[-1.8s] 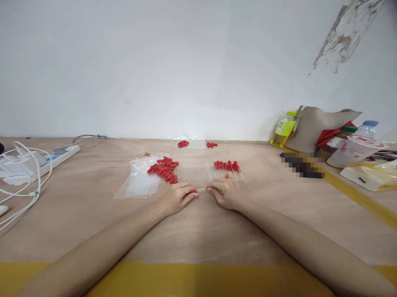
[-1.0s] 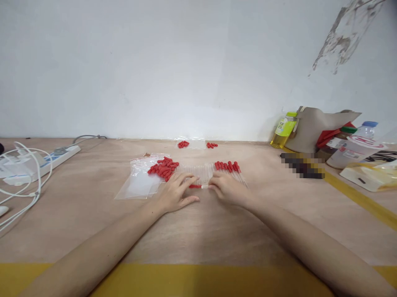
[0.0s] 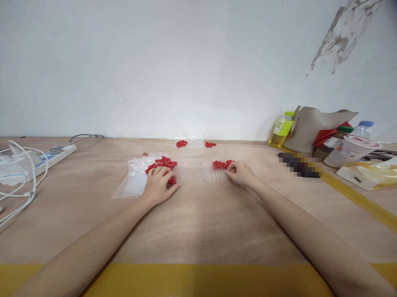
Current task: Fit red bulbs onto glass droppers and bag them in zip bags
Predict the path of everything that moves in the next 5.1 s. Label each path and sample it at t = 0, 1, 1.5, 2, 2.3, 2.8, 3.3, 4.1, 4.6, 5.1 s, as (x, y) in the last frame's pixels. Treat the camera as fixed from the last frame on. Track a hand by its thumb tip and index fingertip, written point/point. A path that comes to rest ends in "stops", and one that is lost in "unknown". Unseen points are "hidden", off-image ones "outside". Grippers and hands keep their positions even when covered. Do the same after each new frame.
red rubber bulb: hidden hidden (191, 182) (191, 185) (193, 191) (192, 195) (192, 198) (226, 161) hidden hidden
glass dropper tube: hidden (227, 165) (215, 177) (205, 186) (206, 191) (206, 194) (206, 197) (231, 170) hidden hidden
left hand: (180, 184)/(176, 179) (176, 177)/(172, 180) (188, 184)/(188, 183) (194, 189)/(196, 186) (195, 192)/(198, 193) (198, 197)/(198, 199) (199, 201)/(198, 203) (171, 180)/(169, 177) stops
right hand: (228, 172)/(230, 174) (228, 168)/(229, 172) (220, 180)/(215, 178) (211, 189)/(209, 192) (212, 191)/(210, 195) (213, 194)/(211, 198) (209, 196)/(210, 203) (231, 168)/(230, 166) (226, 169)/(228, 169) (223, 171)/(223, 173)

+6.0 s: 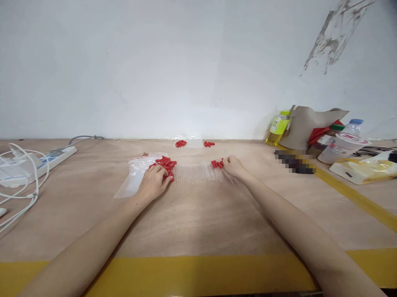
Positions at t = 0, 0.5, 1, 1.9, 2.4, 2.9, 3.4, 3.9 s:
red rubber bulb: hidden (190, 183) (192, 188) (195, 192) (191, 194) (192, 190) (221, 157) hidden
glass dropper tube: (224, 166) (218, 175) (209, 183) (206, 190) (205, 193) (204, 191) (228, 167) hidden
left hand: (171, 176)/(168, 177) (184, 185)/(184, 185) (194, 189)/(195, 189) (198, 193)/(200, 197) (199, 195)/(199, 198) (199, 192)/(199, 193) (190, 190)/(187, 183) (190, 190)/(188, 184)
right hand: (224, 160)/(223, 165) (223, 177)/(218, 177) (216, 183)/(212, 184) (212, 187)/(210, 191) (209, 193)/(207, 198) (207, 192)/(208, 198) (227, 165)/(229, 173) (220, 168)/(226, 172)

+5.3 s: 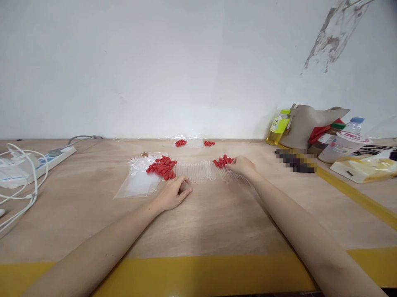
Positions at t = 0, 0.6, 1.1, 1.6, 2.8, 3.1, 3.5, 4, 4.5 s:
red rubber bulb: hidden hidden (166, 174) (170, 177) (191, 186) (193, 186) (197, 192) (194, 194) (197, 190)
glass dropper tube: hidden hidden (215, 161) (216, 176) (206, 186) (206, 187) (206, 190) stops
left hand: (190, 189)/(188, 184) (190, 189)/(189, 185) (174, 177)/(168, 173) (174, 180)/(173, 177) (194, 186)/(195, 187) (196, 189)/(198, 187) (199, 194)/(200, 195) (200, 196)/(200, 198) (198, 193)/(201, 186)
right hand: (226, 165)/(232, 168) (219, 170)/(220, 172) (220, 164)/(219, 166) (220, 179)/(214, 179) (213, 187)/(208, 186) (213, 188)/(207, 187) (211, 189)/(206, 190) (209, 193)/(209, 198) (208, 190)/(209, 193)

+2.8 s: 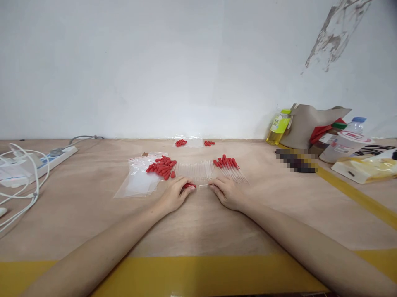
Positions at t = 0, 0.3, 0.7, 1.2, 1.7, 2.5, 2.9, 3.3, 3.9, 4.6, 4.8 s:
red rubber bulb: (190, 186) (193, 186) (196, 192) (194, 194) (196, 190) (232, 159) hidden hidden hidden hidden hidden
glass dropper tube: (206, 186) (206, 187) (205, 190) (204, 192) (205, 190) (238, 169) hidden hidden hidden hidden hidden
glass dropper tube: hidden hidden hidden hidden hidden hidden hidden hidden (219, 170) (206, 186) (206, 185)
left hand: (193, 186)/(194, 187) (196, 189)/(197, 186) (198, 193)/(200, 195) (200, 196)/(200, 198) (197, 193)/(201, 185) (182, 182)/(178, 178) (177, 181)/(175, 178) (171, 181)/(170, 178) (172, 174)/(169, 175) (194, 190)/(195, 186) (194, 187)/(197, 186)
right hand: (213, 186)/(208, 185) (212, 188)/(207, 187) (211, 189)/(205, 190) (208, 193)/(208, 198) (208, 190)/(209, 193) (233, 166)/(234, 164) (217, 168)/(219, 172) unknown

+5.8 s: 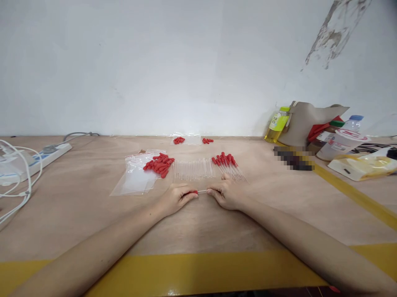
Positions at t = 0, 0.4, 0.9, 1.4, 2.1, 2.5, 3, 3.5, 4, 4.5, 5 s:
red rubber bulb: (194, 192) (192, 188) (226, 151) hidden hidden hidden hidden hidden hidden hidden hidden
glass dropper tube: (205, 191) (203, 189) (233, 161) hidden hidden hidden hidden hidden hidden hidden hidden
red rubber bulb: hidden hidden hidden hidden hidden hidden hidden (177, 170) (186, 181) (188, 183) (188, 189)
glass dropper tube: hidden hidden hidden hidden hidden hidden (218, 160) (211, 171) (203, 180) (201, 182) (201, 187)
left hand: (197, 195)/(199, 195) (196, 191)/(199, 189) (189, 188)/(188, 190) (189, 188)/(186, 190) (174, 177)/(165, 178) (169, 165)/(165, 161) (172, 159)/(167, 161) (181, 174)/(181, 164) (189, 183)/(184, 182) (192, 185)/(193, 183) (195, 192)/(196, 192)
right hand: (209, 190)/(212, 197) (206, 190)/(208, 196) (231, 162)/(233, 167) (227, 164)/(236, 171) (210, 166)/(214, 165) unknown

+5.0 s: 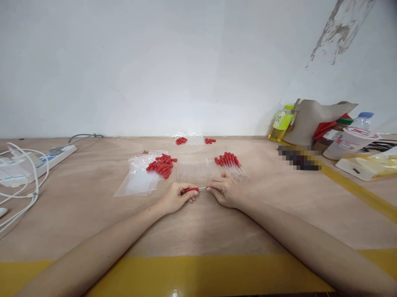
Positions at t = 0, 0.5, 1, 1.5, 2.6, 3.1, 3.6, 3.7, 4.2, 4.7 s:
red rubber bulb: (174, 160) (174, 160) (174, 160) (174, 160) (174, 160) (173, 159) (176, 148) (175, 145) (188, 181) (190, 181)
glass dropper tube: hidden hidden hidden hidden hidden hidden (218, 158) (220, 158) (203, 179) (203, 183)
left hand: (198, 193)/(200, 193) (199, 194)/(199, 193) (199, 195)/(200, 197) (200, 192)/(200, 194) (195, 198)/(201, 192) (173, 159)/(175, 158) (178, 151)/(175, 150) (179, 149)/(176, 148) (192, 183)/(188, 181) (191, 182)/(194, 181)
right hand: (208, 188)/(207, 191) (208, 189)/(208, 194) (204, 192)/(211, 200) (203, 191)/(205, 197) (216, 167)/(220, 171) (216, 167)/(218, 170) (218, 160)/(220, 167) (219, 158)/(220, 163) (212, 181)/(209, 182) (210, 183)/(209, 185)

